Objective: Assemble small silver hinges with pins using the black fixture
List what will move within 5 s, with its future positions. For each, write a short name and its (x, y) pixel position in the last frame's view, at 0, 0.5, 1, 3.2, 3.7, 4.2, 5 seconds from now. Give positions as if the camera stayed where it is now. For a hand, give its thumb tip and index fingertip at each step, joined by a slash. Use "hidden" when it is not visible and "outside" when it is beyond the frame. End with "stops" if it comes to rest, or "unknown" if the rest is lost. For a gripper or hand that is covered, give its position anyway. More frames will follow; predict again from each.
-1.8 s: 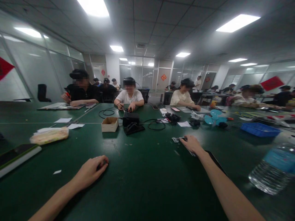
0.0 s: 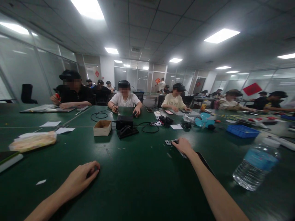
black and white fixture: (179, 147) (178, 146) (177, 144) (177, 145) (177, 146) (178, 147) (133, 188)
left hand: (98, 171)/(99, 171) (98, 171)/(99, 171) (98, 172)/(99, 171) (99, 171)/(99, 169) (99, 172)/(100, 170) (99, 172)/(99, 171) (115, 186)/(114, 182)
right hand: (172, 141)/(178, 142) (176, 145)/(179, 145) (175, 144)/(178, 144) (174, 139)/(176, 145) (176, 141)/(178, 144) (176, 141)/(178, 142) (125, 186)/(129, 178)

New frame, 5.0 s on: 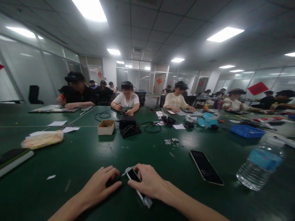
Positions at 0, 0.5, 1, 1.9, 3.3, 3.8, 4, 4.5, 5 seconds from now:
black and white fixture: (137, 184) (129, 197) (127, 200) (124, 202) (124, 204) (125, 203) (124, 203) (123, 200) (123, 199)
left hand: (120, 182)/(119, 179) (117, 177)/(119, 179) (118, 179)/(119, 180) (114, 179)/(118, 180) (113, 180)/(116, 182) (113, 179)/(115, 183) (114, 182)/(116, 183) (116, 180)/(117, 184) (117, 179)/(118, 182)
right hand: (129, 183)/(133, 175) (134, 173)/(132, 175) (132, 175)/(132, 175) (133, 177)/(132, 178) (134, 177)/(132, 178) (141, 163)/(140, 162) (162, 146)/(164, 142) (169, 136)/(176, 135) (163, 140)/(165, 136)

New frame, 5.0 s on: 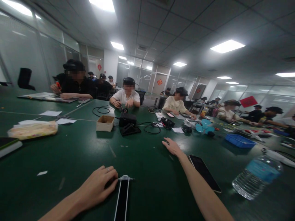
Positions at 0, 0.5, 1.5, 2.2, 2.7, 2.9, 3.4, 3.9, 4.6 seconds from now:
bunch of silver hinge plates: (169, 145) (169, 145) (169, 145) (142, 170) (141, 170) (141, 170) (141, 169) (141, 165) (152, 155)
right hand: (163, 142)/(164, 138) (148, 153)/(149, 145) (153, 161)/(145, 158) (147, 169)/(142, 167) (144, 169)/(140, 165) (144, 168)/(138, 165) (145, 168)/(141, 165) (144, 164)/(144, 163) (155, 154)/(156, 155)

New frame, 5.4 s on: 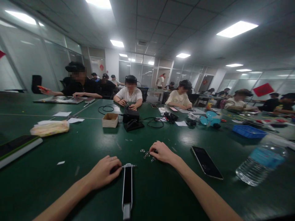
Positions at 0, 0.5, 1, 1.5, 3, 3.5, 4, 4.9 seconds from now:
right hand: (150, 153)/(150, 154) (140, 160)/(139, 162) (138, 163)/(137, 166) (141, 156)/(143, 158) (137, 166)/(132, 168) (135, 167)/(132, 168) (135, 168)/(133, 168) (132, 171)/(131, 168)

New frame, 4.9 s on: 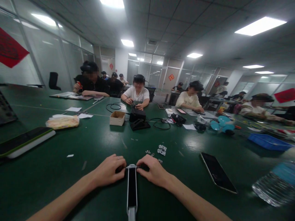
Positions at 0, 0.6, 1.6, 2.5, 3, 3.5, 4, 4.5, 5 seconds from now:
right hand: (137, 171)/(136, 168) (154, 152)/(152, 151) (150, 152)/(150, 154) (142, 170)/(141, 169) (142, 168)/(140, 166) (140, 170)/(139, 168) (139, 171)/(137, 164) (138, 170)/(137, 167) (137, 169)/(136, 169)

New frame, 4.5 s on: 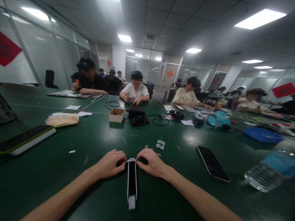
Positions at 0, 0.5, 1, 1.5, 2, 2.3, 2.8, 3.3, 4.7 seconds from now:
black and white fixture: (132, 182) (131, 181) (131, 181) (130, 175) (130, 175) (130, 176) stops
left hand: (126, 163)/(124, 166) (125, 163)/(124, 165) (125, 163)/(124, 165) (125, 158)/(123, 160) (125, 158)/(126, 159) (126, 158)/(127, 159) (133, 164)/(133, 165) (123, 155)/(124, 158) (122, 157)/(123, 158)
right hand: (137, 163)/(137, 161) (137, 162)/(136, 162) (155, 147)/(151, 145) (153, 152)/(154, 152) (151, 151)/(151, 152) (143, 156)/(142, 157) (135, 164)/(133, 166) (143, 156)/(140, 157) (141, 159)/(138, 159)

